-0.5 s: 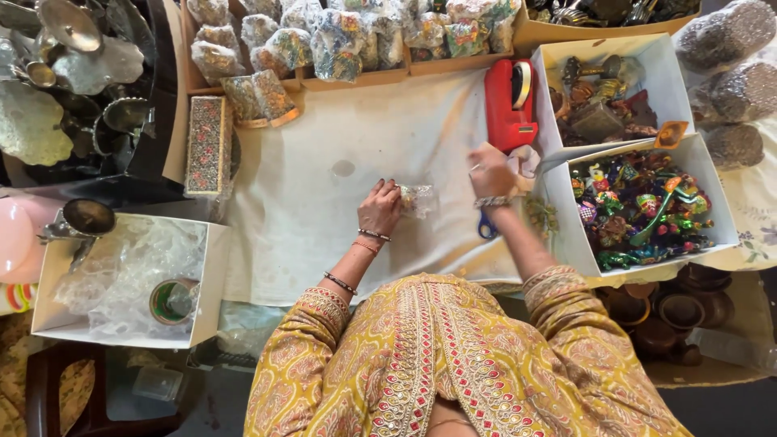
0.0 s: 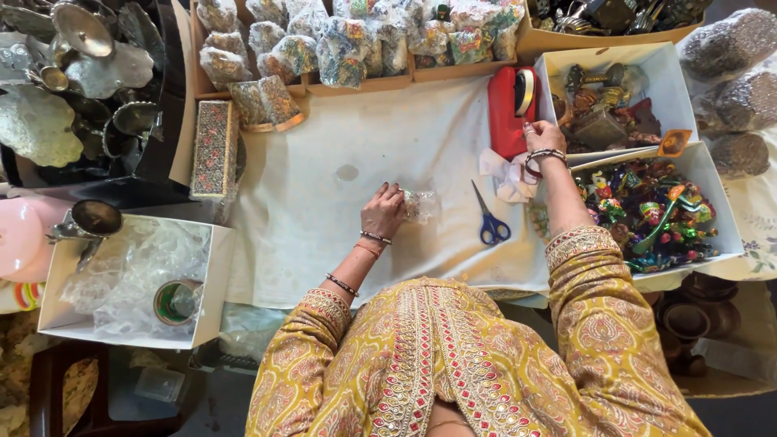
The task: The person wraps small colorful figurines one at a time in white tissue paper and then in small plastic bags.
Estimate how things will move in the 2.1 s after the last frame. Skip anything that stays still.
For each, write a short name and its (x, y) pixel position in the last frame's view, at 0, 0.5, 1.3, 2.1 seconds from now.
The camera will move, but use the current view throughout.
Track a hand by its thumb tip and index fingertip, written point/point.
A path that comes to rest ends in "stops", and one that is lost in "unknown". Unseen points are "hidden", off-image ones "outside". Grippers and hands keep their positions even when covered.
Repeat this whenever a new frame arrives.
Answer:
strip of clear tape: (528, 119) (532, 114) (536, 152) (406, 194)
right hand: (527, 123)/(532, 126) (534, 117)/(534, 121) (534, 152)/(536, 157) (408, 199)/(414, 200)

